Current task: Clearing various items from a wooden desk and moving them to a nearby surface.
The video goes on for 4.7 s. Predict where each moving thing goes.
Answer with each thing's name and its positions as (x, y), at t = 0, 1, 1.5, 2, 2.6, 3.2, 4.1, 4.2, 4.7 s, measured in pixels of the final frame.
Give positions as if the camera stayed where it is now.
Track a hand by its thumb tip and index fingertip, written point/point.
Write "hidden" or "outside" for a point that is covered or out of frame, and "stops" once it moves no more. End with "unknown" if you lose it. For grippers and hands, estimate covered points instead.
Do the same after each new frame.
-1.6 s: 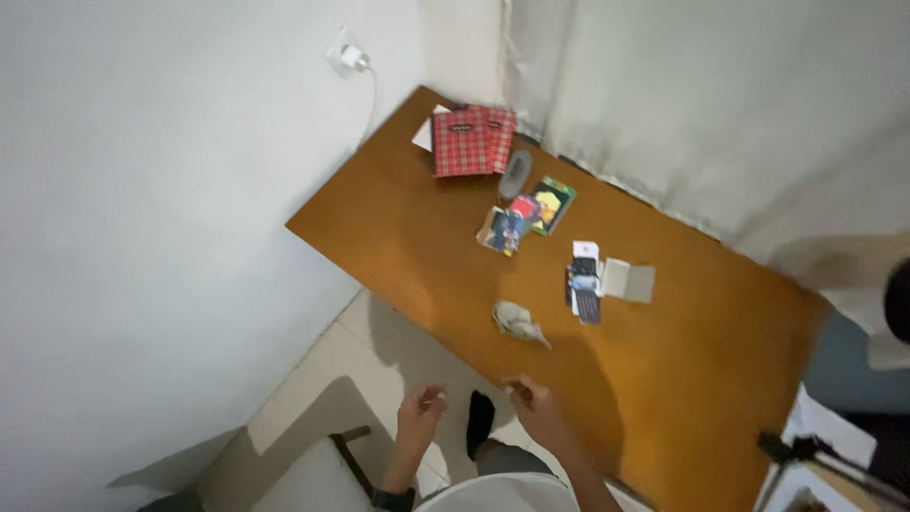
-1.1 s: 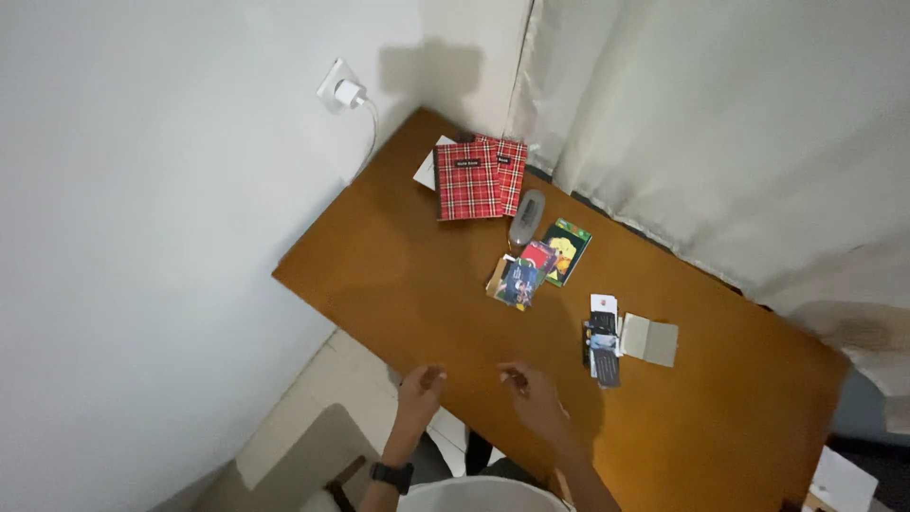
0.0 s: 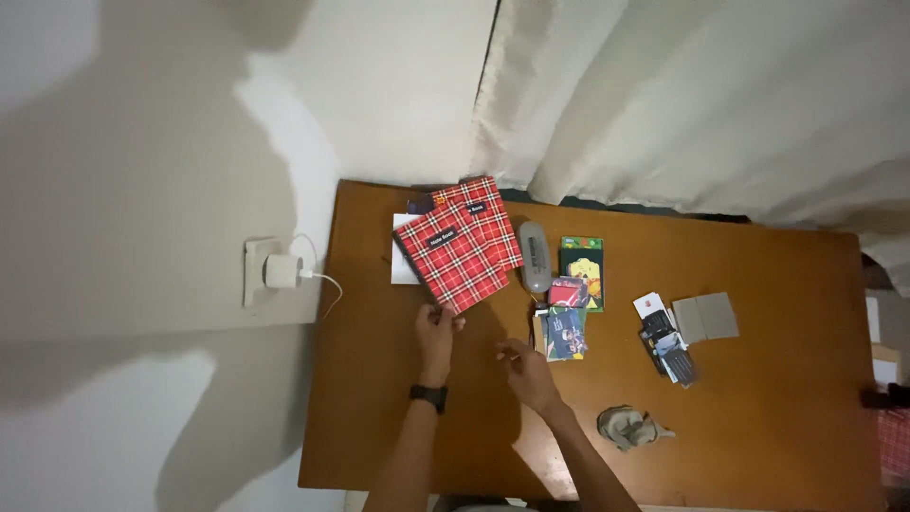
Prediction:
red plaid notebook: (452, 259) (765, 481) outside outside outside outside stops
left hand: (448, 301)/(449, 310) (728, 508)/(710, 492) outside outside outside outside outside outside outside
right hand: (505, 358)/(499, 346) outside outside outside outside outside outside outside (682, 486)/(669, 479)

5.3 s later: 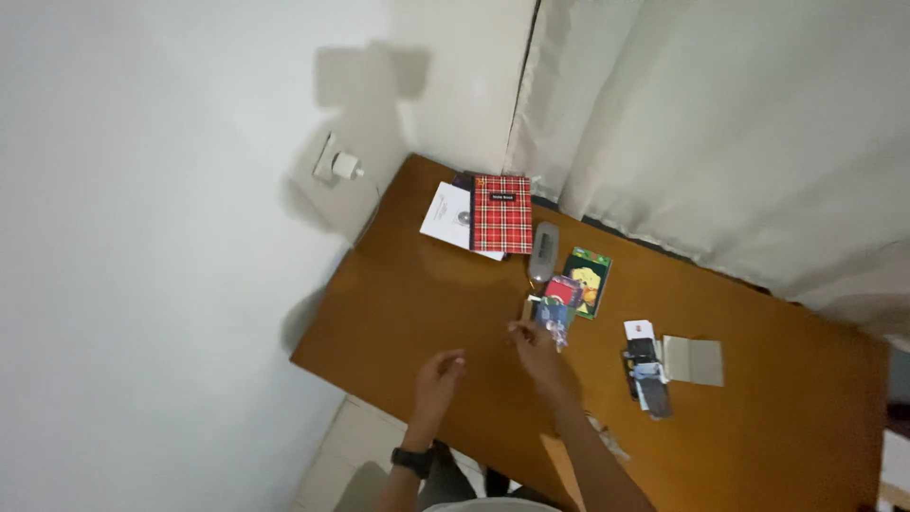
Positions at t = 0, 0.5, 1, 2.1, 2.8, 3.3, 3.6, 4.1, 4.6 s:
red plaid notebook: (500, 213) (506, 214) (498, 213) outside outside outside outside outside outside
left hand: (459, 358)/(462, 352) (457, 276)/(462, 272) (465, 252)/(470, 255) outside outside outside outside outside outside
right hand: (511, 326)/(509, 325) (511, 252)/(510, 263) (507, 248)/(512, 253) outside outside outside outside outside outside

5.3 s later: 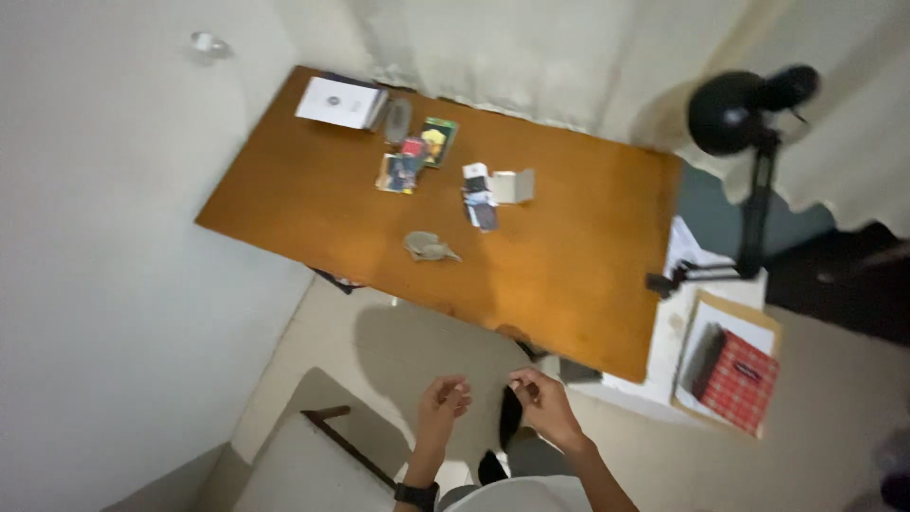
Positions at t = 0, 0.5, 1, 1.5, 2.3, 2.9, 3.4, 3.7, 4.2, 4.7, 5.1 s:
white instruction booklet: (337, 102) (337, 102) (337, 102) (337, 102) (338, 106) (411, 195) (583, 362) (691, 429) (795, 425) (786, 374) (764, 367)
left hand: (459, 383)/(463, 379) (384, 302)/(389, 303) (345, 203)/(355, 207) (305, 122)/(317, 139) (318, 111)/(329, 125) (377, 188)/(387, 193) (552, 337)/(555, 340) (638, 387)/(640, 380) (752, 380)/(750, 382) (751, 360)/(749, 359) (736, 382)/(731, 379)
right hand: (517, 387)/(511, 380) (438, 278)/(435, 274) (393, 199)/(390, 197) (352, 133)/(363, 149) (359, 131)/(364, 142) (430, 237)/(432, 241) (589, 422)/(587, 427) (679, 486)/(674, 489) (784, 474)/(782, 478) (774, 410)/(778, 415) (754, 407)/(751, 407)

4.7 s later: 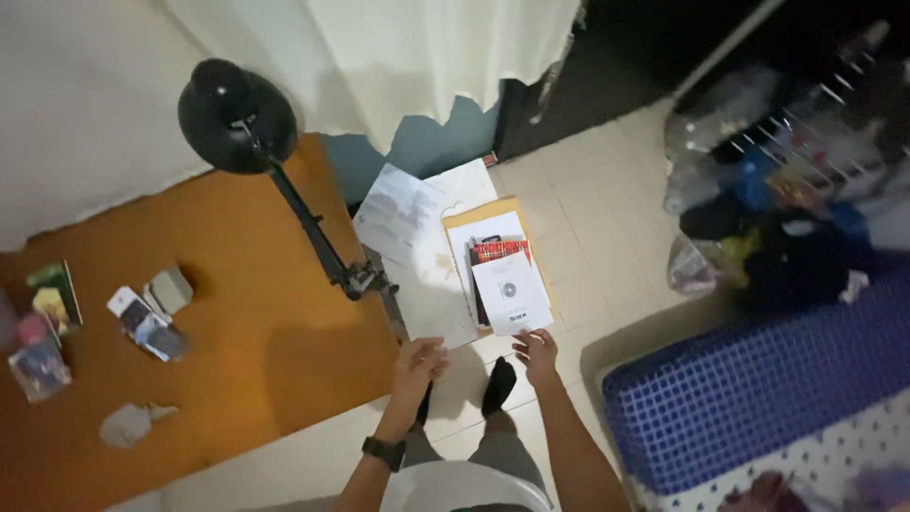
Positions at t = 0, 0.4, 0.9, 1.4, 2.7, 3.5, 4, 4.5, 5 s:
left hand: (435, 352)/(441, 344) (440, 377)/(442, 370) (430, 394)/(434, 385) outside/(306, 498) outside outside outside outside outside
right hand: (521, 332)/(527, 333) (518, 329)/(518, 329) (512, 338)/(513, 338) (385, 436)/(382, 431) outside outside outside outside (4, 502)/(22, 475)

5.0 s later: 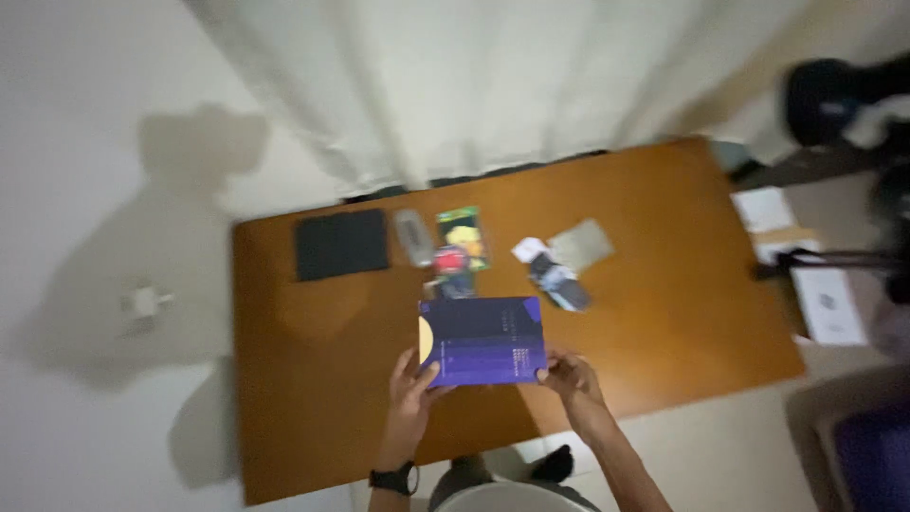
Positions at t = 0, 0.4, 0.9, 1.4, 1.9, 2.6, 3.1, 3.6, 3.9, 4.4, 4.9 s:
purple book: (482, 341) (738, 412) (902, 445) outside (881, 279) (851, 266) stops
left hand: (433, 363)/(431, 345) (702, 412)/(683, 383) (868, 401)/(842, 379) (909, 323)/(867, 299) (873, 310)/(833, 285) (852, 329)/(819, 307) (855, 332)/(830, 312) (720, 422)/(700, 409) (614, 459)/(599, 448) (482, 416)/(472, 411) (368, 320)/(357, 315)
right hand: (543, 370)/(537, 352) (814, 457)/(793, 435) outside outside outside (829, 296)/(823, 291) (859, 304)/(853, 292) (773, 389)/(757, 381) (688, 413)/(673, 404) (534, 349)/(524, 343) (417, 293)/(412, 282)

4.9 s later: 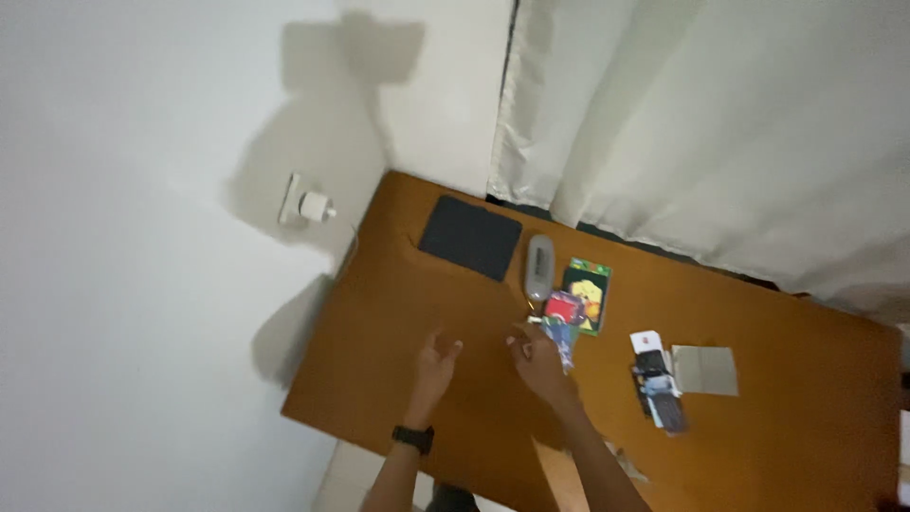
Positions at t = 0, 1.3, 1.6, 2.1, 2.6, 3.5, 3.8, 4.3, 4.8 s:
black notebook: (471, 238) (476, 238) (480, 281) (656, 484) outside outside outside outside outside
left hand: (460, 341)/(449, 328) (429, 248)/(409, 237) (425, 291)/(417, 272) (620, 457)/(614, 421) outside outside outside outside outside
right hand: (513, 341)/(513, 327) (497, 250)/(513, 246) (520, 312)/(554, 293) outside outside outside outside outside outside

